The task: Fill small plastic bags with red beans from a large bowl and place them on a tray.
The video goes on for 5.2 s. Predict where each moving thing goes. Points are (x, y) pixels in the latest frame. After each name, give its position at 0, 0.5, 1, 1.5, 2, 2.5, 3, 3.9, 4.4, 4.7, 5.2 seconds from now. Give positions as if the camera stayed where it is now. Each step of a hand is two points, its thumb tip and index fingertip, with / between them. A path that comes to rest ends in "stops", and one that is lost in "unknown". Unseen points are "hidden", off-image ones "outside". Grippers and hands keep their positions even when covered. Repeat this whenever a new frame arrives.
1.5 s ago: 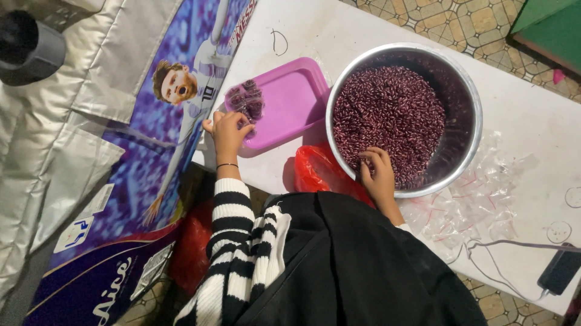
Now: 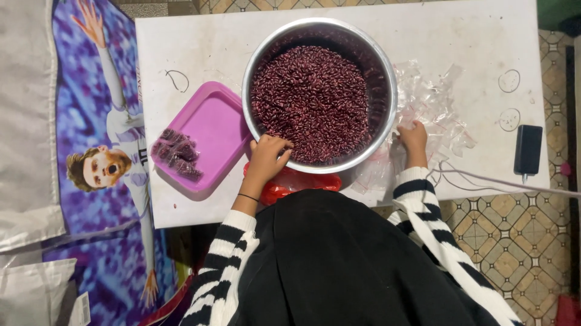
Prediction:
small clear plastic bag: hidden (412, 126) (379, 116) (313, 130) (306, 139) (308, 141) (306, 145) (294, 140) (300, 143) stops
left hand: (291, 152)/(292, 148) (288, 153)/(289, 147) (333, 145)/(334, 138) (304, 136)/(301, 127) (303, 146)/(296, 134) (299, 141)/(299, 135) (302, 147)/(298, 144) (306, 140)/(301, 132) (309, 151)/(299, 139) stops
right hand: (393, 127)/(411, 121) (410, 125)/(411, 128) (391, 119)/(388, 125) (323, 147)/(323, 132) (301, 152)/(306, 125) (303, 150)/(305, 129) (301, 155)/(301, 137) (303, 155)/(302, 132) (310, 150)/(310, 144) (316, 136)/(311, 131) (316, 137)/(304, 134)

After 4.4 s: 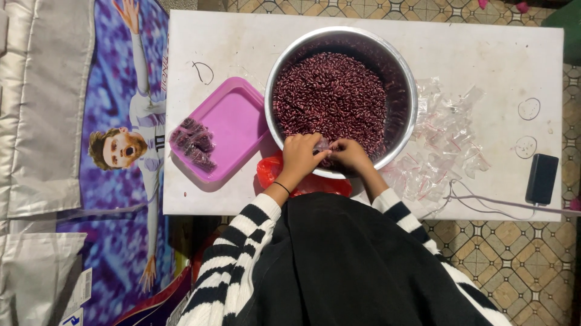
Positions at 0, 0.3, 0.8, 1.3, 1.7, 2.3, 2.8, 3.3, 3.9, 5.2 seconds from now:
left hand: (329, 154)/(320, 141) (332, 155)/(321, 143) (330, 155)/(321, 145) (330, 154)/(320, 145) (332, 147)/(319, 142) (332, 140)/(323, 134) (327, 151)/(329, 137) (325, 151)/(328, 135) (332, 144)/(327, 133) (324, 151)/(327, 135)
right hand: (329, 154)/(329, 148) (338, 140)/(334, 134) (340, 141)/(328, 136) (335, 145)/(326, 124) (339, 141)/(330, 126) (335, 151)/(332, 145) (332, 135)/(331, 125) (344, 140)/(324, 124) (339, 157)/(340, 143) (329, 138)/(327, 132)

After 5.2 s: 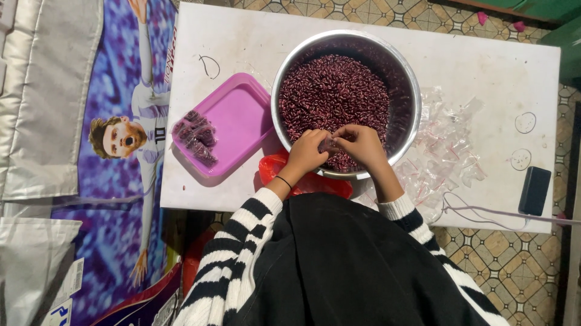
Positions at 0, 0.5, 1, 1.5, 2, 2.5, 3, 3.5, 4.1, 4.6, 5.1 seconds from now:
left hand: (326, 154)/(330, 139) (333, 147)/(329, 137) (335, 145)/(329, 132) (331, 147)/(328, 132) (327, 151)/(328, 132) (330, 143)/(325, 131) (333, 145)/(327, 134) (327, 152)/(329, 137) (333, 142)/(327, 133) (334, 143)/(329, 135) (330, 150)/(330, 136)
right hand: (333, 142)/(332, 136) (341, 141)/(338, 133) (338, 169)/(336, 161) (337, 145)/(337, 137) (338, 142)/(327, 132) (340, 153)/(338, 143) (335, 152)/(335, 148) (332, 141)/(333, 134) (336, 143)/(333, 133) (332, 161)/(333, 155) (335, 137)/(337, 130)

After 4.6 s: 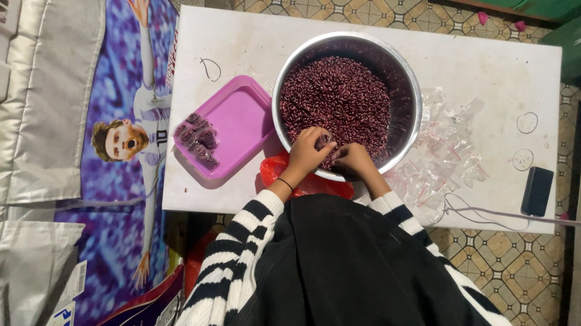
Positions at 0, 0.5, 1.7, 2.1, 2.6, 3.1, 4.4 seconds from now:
left hand: (334, 145)/(328, 137) (329, 152)/(329, 138) (332, 144)/(327, 132) (326, 148)/(328, 135) (322, 151)/(329, 136) (322, 151)/(329, 135) (324, 133)/(328, 125)
right hand: (332, 162)/(333, 156) (335, 140)/(337, 132) (336, 163)/(335, 157) (332, 139)/(334, 130) (333, 138)/(332, 128) (333, 138)/(330, 130) (337, 139)/(329, 132)

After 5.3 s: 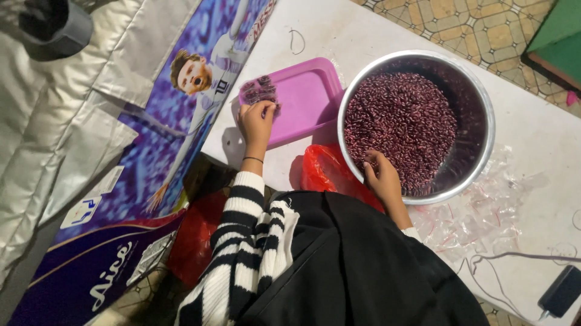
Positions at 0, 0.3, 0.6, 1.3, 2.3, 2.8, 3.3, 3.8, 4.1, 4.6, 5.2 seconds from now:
small clear plastic bag: (268, 111) (259, 111) (259, 107) (259, 99) stops
small clear plastic bag: hidden hidden hidden hidden hidden hidden (500, 220) (404, 150) (391, 153) (385, 156) (384, 156)
left hand: (275, 107)/(274, 106) (267, 108)/(266, 108) (268, 104)/(267, 102) (270, 98)/(267, 97) (371, 137)/(376, 136) (391, 161)/(393, 160) (391, 161)/(393, 159) (391, 156)/(388, 152) (394, 152)/(386, 151) (393, 161)/(385, 157) (380, 169)/(404, 141)
right hand: (365, 165)/(367, 153) (363, 165)/(364, 155) (365, 166)/(365, 157) (368, 165)/(367, 157) (447, 191)/(443, 183) (460, 221)/(474, 215) (499, 219)/(499, 214) (416, 156)/(414, 146) (387, 154)/(392, 149) (382, 160)/(388, 164) (389, 159)/(399, 158)

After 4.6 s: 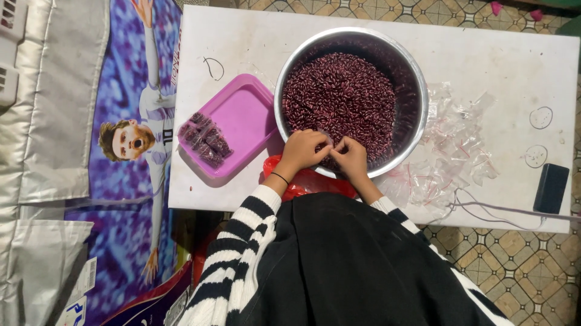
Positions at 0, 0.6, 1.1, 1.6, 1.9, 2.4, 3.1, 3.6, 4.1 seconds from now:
small clear plastic bag: (328, 145) (326, 145) (327, 147) (327, 148) (326, 149) (324, 149) (315, 134) (323, 137) (324, 138)
left hand: (333, 148)/(326, 146) (327, 159)/(335, 125) (328, 157)/(333, 139) (330, 157)/(332, 144) (332, 154)/(329, 143) (331, 160)/(328, 146) (331, 144)/(326, 131) (328, 146)/(328, 137) (327, 149)/(326, 140)
right hand: (327, 149)/(335, 150) (332, 145)/(340, 141) (329, 147)/(338, 138) (327, 150)/(336, 136) (327, 149)/(334, 135) (327, 149)/(335, 129) (328, 161)/(328, 150) (346, 136)/(341, 129) (345, 137)/(335, 132)

